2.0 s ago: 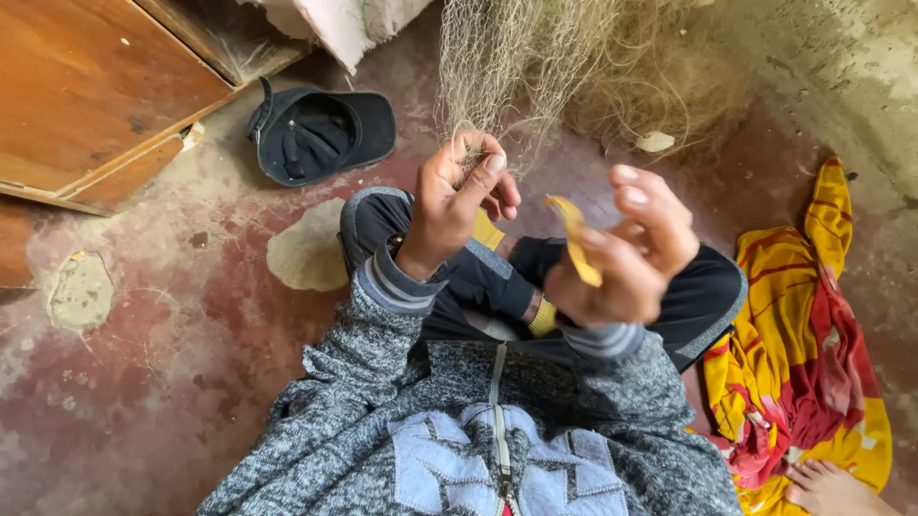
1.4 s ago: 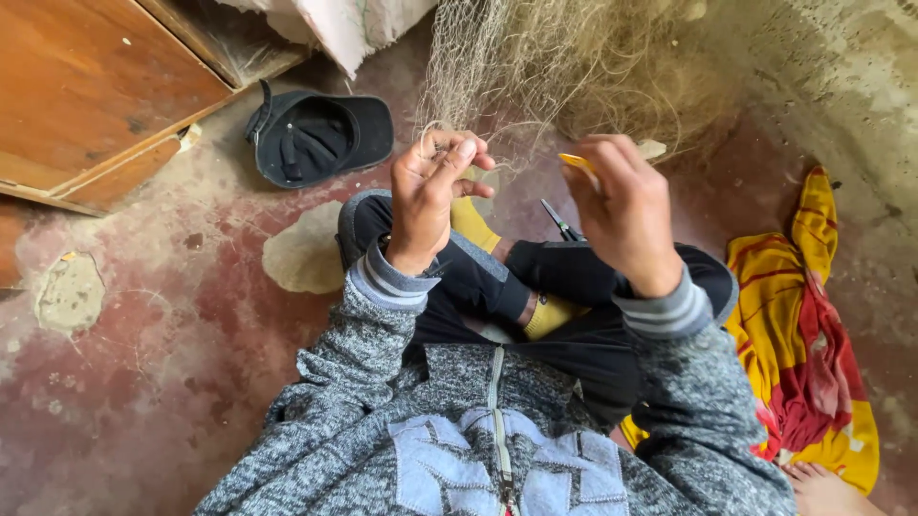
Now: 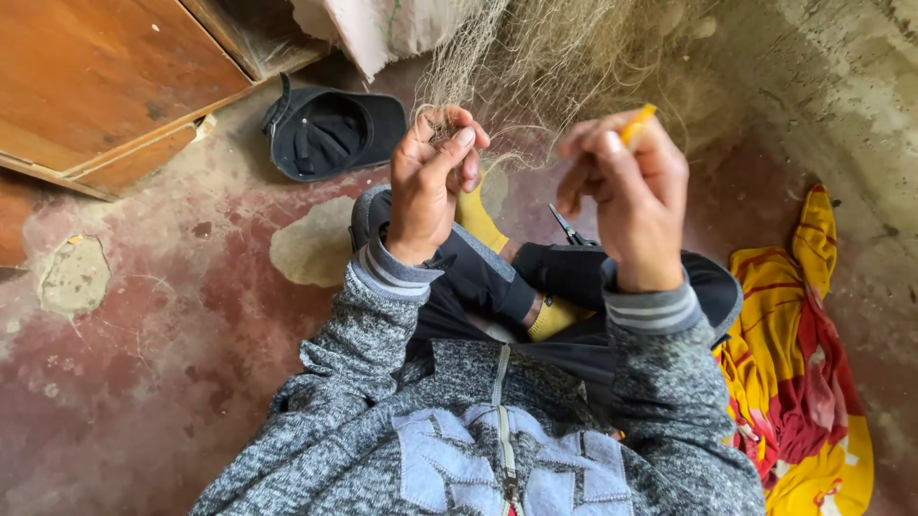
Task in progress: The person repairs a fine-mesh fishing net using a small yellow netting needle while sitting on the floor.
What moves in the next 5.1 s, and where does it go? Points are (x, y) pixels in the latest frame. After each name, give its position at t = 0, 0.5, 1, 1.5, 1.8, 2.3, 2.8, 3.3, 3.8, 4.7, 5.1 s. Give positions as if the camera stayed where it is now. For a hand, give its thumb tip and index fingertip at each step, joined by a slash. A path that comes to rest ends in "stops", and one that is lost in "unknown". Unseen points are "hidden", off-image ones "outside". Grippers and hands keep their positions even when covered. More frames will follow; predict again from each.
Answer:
yellow netting needle: (631, 129) (528, 173) (533, 169) (524, 138) (533, 120) (517, 131) (552, 135) (563, 144) (569, 116) (582, 135) (579, 124)
fine-mesh fishing net: (524, 57) (512, 56) (515, 57) (513, 57) (513, 59) (511, 58) (516, 58) (505, 61) (508, 61) (522, 63) (521, 62)
left hand: (472, 135)/(469, 130) (462, 136)/(459, 121) (460, 140)/(461, 122) (463, 137)/(476, 116) (468, 141)/(480, 120) (466, 140)/(476, 119) (463, 137)/(476, 121) (461, 140)/(474, 127) (471, 137)/(486, 129) (491, 120)/(497, 134) (489, 121)/(498, 129)
right hand: (603, 137)/(593, 149) (501, 183)/(495, 180) (508, 175)/(496, 169) (495, 134)/(489, 118) (503, 126)/(493, 124) (526, 134)/(506, 135) (542, 142)/(531, 131) (543, 145)/(535, 140) (551, 110)/(541, 110) (582, 138)/(562, 121) (574, 120)/(561, 110)

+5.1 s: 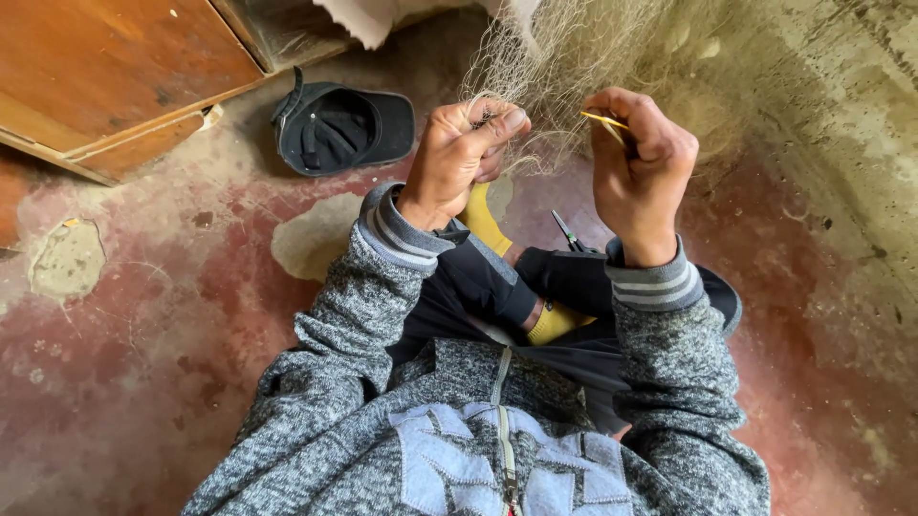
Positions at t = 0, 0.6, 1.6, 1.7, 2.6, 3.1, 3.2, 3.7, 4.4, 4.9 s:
yellow netting needle: (607, 122) (614, 134) (597, 171) (599, 146) (594, 86) (603, 104) (618, 113) (624, 132) (554, 84) (516, 140)
fine-mesh fishing net: (552, 60) (563, 51) (570, 39) (564, 39) (563, 29) (558, 33) (562, 33) (559, 30) (540, 27) (539, 29)
left hand: (517, 117)/(524, 125) (500, 112)/(513, 105) (505, 121)/(521, 124) (501, 120)/(516, 123) (523, 121)/(524, 126) (497, 104)/(510, 107) (492, 105)/(506, 108) (497, 107)/(510, 107) (503, 123)/(513, 126) (497, 122)/(513, 120)
right hand: (602, 119)/(590, 107) (593, 129)/(582, 135) (570, 175)/(566, 162) (589, 144)/(583, 136) (605, 78)/(591, 73) (598, 106)/(585, 122) (612, 110)/(598, 124) (630, 123)/(619, 118) (564, 76)/(552, 77) (500, 135)/(500, 144)

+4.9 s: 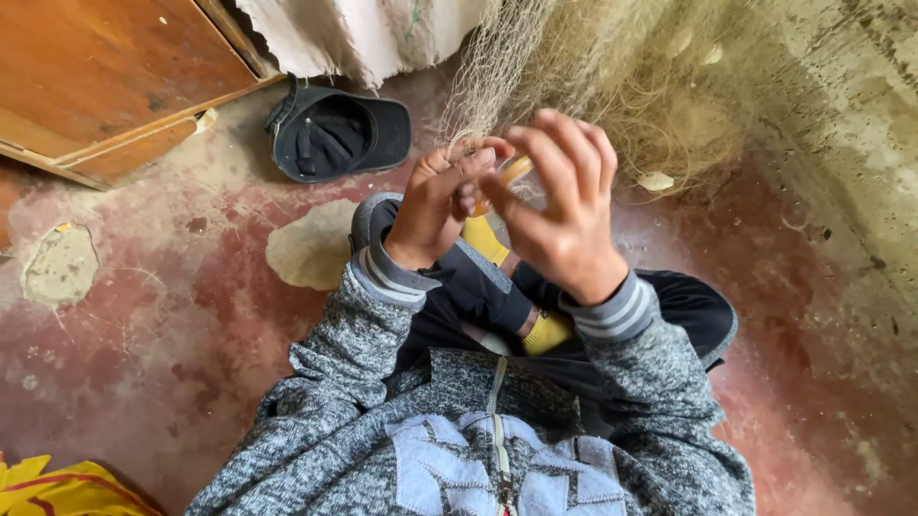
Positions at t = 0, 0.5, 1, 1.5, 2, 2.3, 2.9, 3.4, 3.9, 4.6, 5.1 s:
yellow netting needle: (505, 178) (542, 322) (505, 440) (393, 431) (539, 156) (538, 162) (501, 304) (626, 305) (548, 348) (578, 377) (610, 411)
fine-mesh fishing net: (531, 60) (540, 73) (558, 73) (555, 80) (547, 73) (545, 72) (550, 58) (548, 70) (547, 76) (548, 69) (568, 68)
left hand: (488, 153)/(504, 150) (498, 183)/(510, 176) (509, 154)/(524, 160) (522, 163)/(528, 175) (510, 154)/(523, 171) (512, 155)/(521, 171) (516, 161)/(526, 182) (518, 163)/(530, 172) (516, 165)/(526, 170) (508, 167)/(527, 171) (514, 159)/(562, 169)
right hand: (489, 172)/(489, 181) (536, 322)/(516, 314) (532, 446)/(499, 422) (406, 436)/(382, 438) (546, 159)/(537, 149) (529, 159)/(531, 154) (516, 284)/(509, 284) (635, 313)/(619, 302) (525, 334)/(517, 331) (550, 369)/(542, 371) (575, 398)/(565, 396)

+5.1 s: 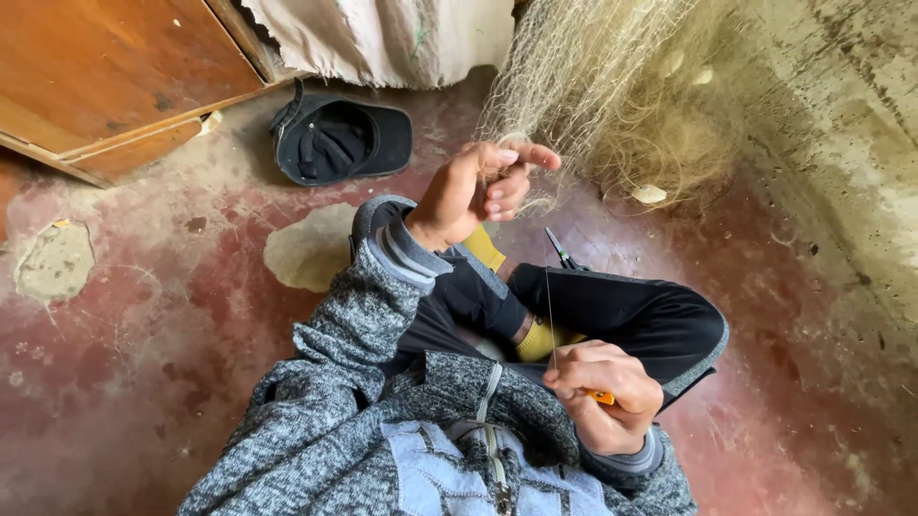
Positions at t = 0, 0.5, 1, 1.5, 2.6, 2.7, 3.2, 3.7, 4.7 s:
yellow netting needle: (600, 397) (583, 381) (559, 388) (610, 414) (872, 192) (875, 193) (832, 247) (812, 253) (612, 183)
fine-mesh fishing net: (562, 72) (575, 63) (581, 60) (575, 79) (557, 80) (559, 80) (563, 69) (560, 68) (566, 60)
left hand: (510, 157)/(556, 168) (498, 128)/(516, 131) (505, 146)/(505, 162) (549, 181)/(527, 193) (526, 173)/(543, 151) (526, 177)/(542, 158) (534, 172)/(534, 172) (519, 163)/(523, 174) (507, 125)/(519, 147)
right hand: (565, 385)/(556, 383) (547, 364)/(543, 363) (525, 377)/(515, 378) (575, 397)/(558, 385) (821, 173)/(816, 166) (821, 173)/(816, 168) (771, 223)/(757, 214) (749, 228)/(732, 224) (585, 178)/(585, 138)

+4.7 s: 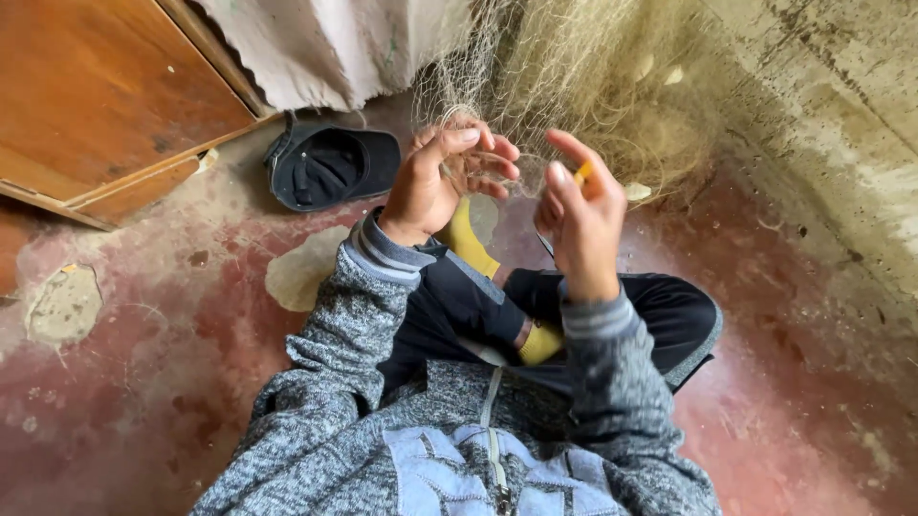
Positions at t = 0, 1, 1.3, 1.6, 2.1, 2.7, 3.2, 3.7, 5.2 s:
yellow netting needle: (582, 173) (698, 120) (700, 116) (684, 117) (618, 268) (515, 322) (525, 219) (578, 125) (583, 132)
fine-mesh fishing net: (525, 64) (625, 27) (617, 31) (584, 34) (568, 36) (569, 46) (561, 38) (546, 42) (556, 45)
left hand: (478, 128)/(492, 148) (593, 115)/(578, 119) (571, 120)/(576, 140) (562, 127)/(561, 149) (550, 117)/(550, 141) (551, 142)/(546, 132) (539, 118)/(543, 135) (521, 115)/(525, 122) (538, 124)/(544, 133)
right hand: (556, 170)/(553, 135) (675, 114)/(669, 118) (673, 111)/(669, 114) (655, 110)/(652, 114) (600, 257)/(588, 251) (493, 317)/(484, 305) (539, 220)/(493, 213) (593, 127)/(574, 114) (584, 139)/(590, 130)

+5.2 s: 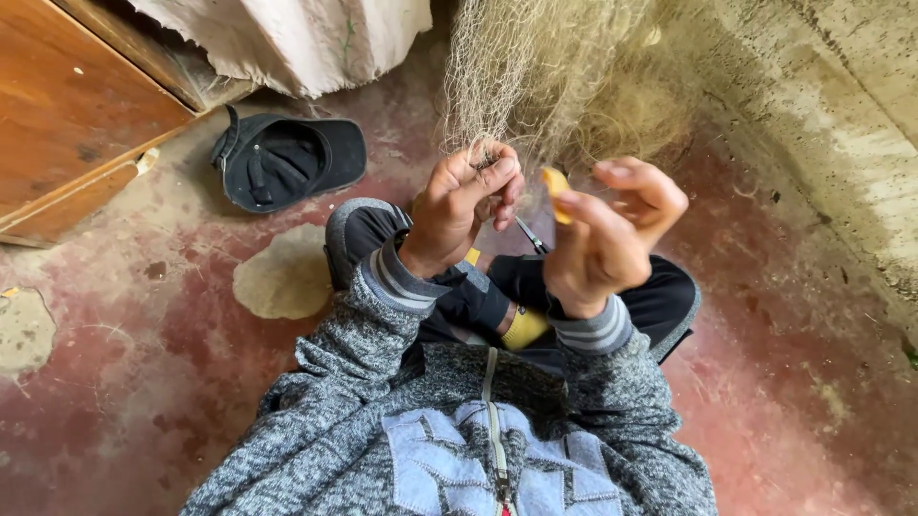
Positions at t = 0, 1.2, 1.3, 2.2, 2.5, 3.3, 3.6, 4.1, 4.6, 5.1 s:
yellow netting needle: (558, 196) (553, 198) (551, 199) (879, 403) (815, 344) (605, 193) (625, 222) (660, 360) (701, 322) (737, 262)
fine-mesh fishing net: (524, 72) (525, 73) (524, 74) (511, 74) (515, 76) (531, 70) (548, 71) (534, 74) (536, 76) (540, 85)
left hand: (508, 162)/(515, 169) (507, 162)/(512, 176) (507, 165)/(512, 178) (488, 168)/(490, 179) (483, 162)/(514, 145) (493, 153)/(503, 164) (503, 165)/(523, 181) (499, 177)/(517, 180) (486, 165)/(516, 180) (471, 172)/(494, 193)
right hand: (560, 207)/(566, 191) (544, 189)/(542, 181) (540, 192)/(542, 182) (882, 427)/(871, 403) (752, 313)/(748, 311) (559, 187)/(553, 188) (593, 194)/(587, 174) (580, 335)/(558, 324) (626, 274)/(605, 269) (683, 242)/(656, 256)

